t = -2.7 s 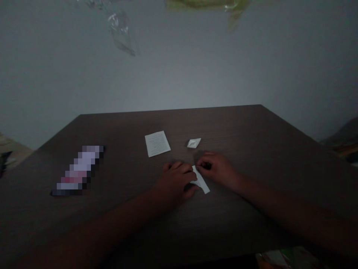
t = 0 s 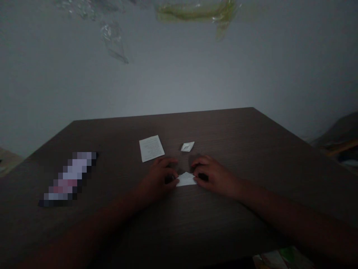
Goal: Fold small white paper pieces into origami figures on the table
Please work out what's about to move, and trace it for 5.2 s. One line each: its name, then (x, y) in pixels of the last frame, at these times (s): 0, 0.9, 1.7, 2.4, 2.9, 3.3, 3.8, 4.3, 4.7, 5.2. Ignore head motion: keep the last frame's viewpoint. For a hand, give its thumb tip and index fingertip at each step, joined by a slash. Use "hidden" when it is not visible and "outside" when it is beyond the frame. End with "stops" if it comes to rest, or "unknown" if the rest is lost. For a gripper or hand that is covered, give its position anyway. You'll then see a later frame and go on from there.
white paper being folded into origami: (186, 179) (189, 181) (189, 177) (189, 177) (189, 177) (187, 171) stops
left hand: (176, 180)/(176, 181) (175, 182)/(183, 182) (181, 185)/(183, 183) (177, 179)/(182, 180) (178, 181)/(182, 181) (175, 175)/(177, 174) (174, 175)/(177, 176) (175, 175)/(177, 177) stops
right hand: (194, 178)/(194, 180) (197, 180)/(196, 185) (196, 178)/(193, 179) (191, 181)/(194, 183) (190, 180)/(192, 181) (197, 172)/(197, 174) (194, 173)/(193, 172) (194, 174)/(193, 177) (193, 173)/(194, 180) (193, 172)/(193, 177)

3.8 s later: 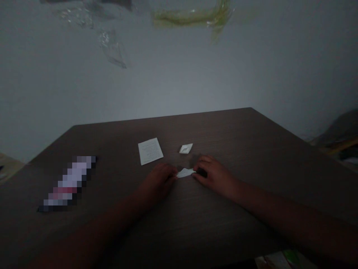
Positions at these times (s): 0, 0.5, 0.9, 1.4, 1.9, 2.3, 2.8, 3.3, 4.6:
white paper being folded into origami: (185, 173) (185, 174) (185, 175) (185, 174) (184, 173) (185, 173) (185, 174) (192, 187) (189, 184)
left hand: (174, 177)/(176, 178) (174, 177)/(176, 179) (174, 177)/(177, 180) (174, 176)/(179, 178) (174, 174)/(179, 177) (173, 174)/(180, 171) (173, 178)/(182, 177) (182, 194)/(189, 198) (185, 195)/(183, 198)
right hand: (193, 175)/(192, 173) (193, 175)/(192, 179) (192, 175)/(194, 182) (192, 174)/(192, 178) (191, 174)/(190, 176) (193, 173)/(191, 174) (193, 173)/(191, 176) (192, 175)/(189, 172) (193, 173)/(190, 172)

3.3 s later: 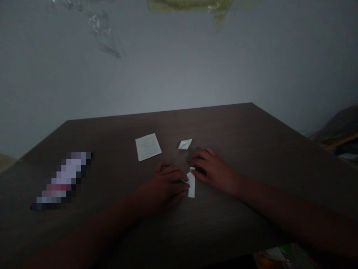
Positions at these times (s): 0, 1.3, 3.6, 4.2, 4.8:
left hand: (181, 190)/(188, 194) (184, 191)/(182, 193) (179, 188)/(190, 182) (179, 190)/(191, 188) (175, 190)/(191, 187)
right hand: (191, 171)/(188, 168) (192, 169)/(189, 167) (198, 185)/(199, 190) (193, 179)/(195, 181) (197, 182)/(197, 182)

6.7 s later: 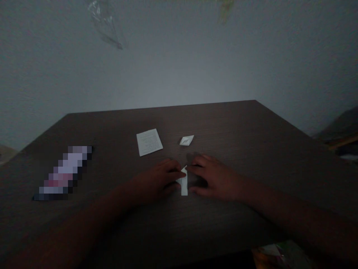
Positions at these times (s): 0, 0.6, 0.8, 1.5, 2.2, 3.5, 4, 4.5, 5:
white paper being folded into origami: (183, 181) (186, 177) (184, 175) (185, 175) (189, 181) (189, 179) (189, 179) (190, 176) (188, 175)
left hand: (175, 184)/(185, 179) (180, 179)/(182, 176) (181, 181)/(181, 178) (183, 179)/(178, 180) (183, 188)/(190, 188) (182, 187)/(187, 187) (182, 187)/(190, 184) (181, 183)/(187, 183) (182, 180)/(188, 173)
right hand: (191, 190)/(185, 174) (189, 189)/(189, 184) (190, 183)/(192, 187) (192, 177)/(191, 178) (194, 172)/(193, 175) (196, 167)/(194, 169) (194, 170)/(193, 172) (193, 166)/(192, 168) (193, 172)/(196, 169)

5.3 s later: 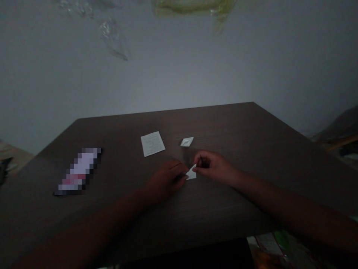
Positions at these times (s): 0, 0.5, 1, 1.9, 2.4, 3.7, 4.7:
left hand: (185, 177)/(187, 177) (187, 179)/(187, 179) (191, 181)/(188, 172) (189, 180)/(189, 175) (189, 181)/(188, 174) (184, 177)/(187, 179) (191, 183)/(193, 170)
right hand: (192, 171)/(195, 167) (192, 174)/(192, 173) (187, 174)/(189, 170) (189, 176)/(187, 171) (193, 177)/(187, 172) (192, 178)/(187, 169) (192, 173)/(189, 172)

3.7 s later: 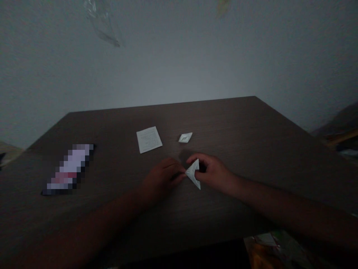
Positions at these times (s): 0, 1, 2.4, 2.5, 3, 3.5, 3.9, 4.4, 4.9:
white paper being folded into origami: (193, 173) (190, 171) (186, 173) (186, 173) (186, 173) (186, 172) stops
left hand: (182, 174)/(185, 176) (189, 180)/(191, 167) (178, 174)/(186, 168) (176, 175)/(187, 170) (176, 174)/(188, 169) (175, 176)/(185, 174) (175, 176)/(184, 176) (176, 177)/(183, 178) (180, 172)/(182, 175)
right hand: (190, 175)/(185, 166) (190, 170)/(187, 169) (191, 169)/(187, 171) (191, 169)/(186, 172) (193, 172)/(187, 176) (193, 173)/(187, 178) (194, 173)/(187, 178) (194, 175)/(186, 179) (193, 183)/(185, 180)

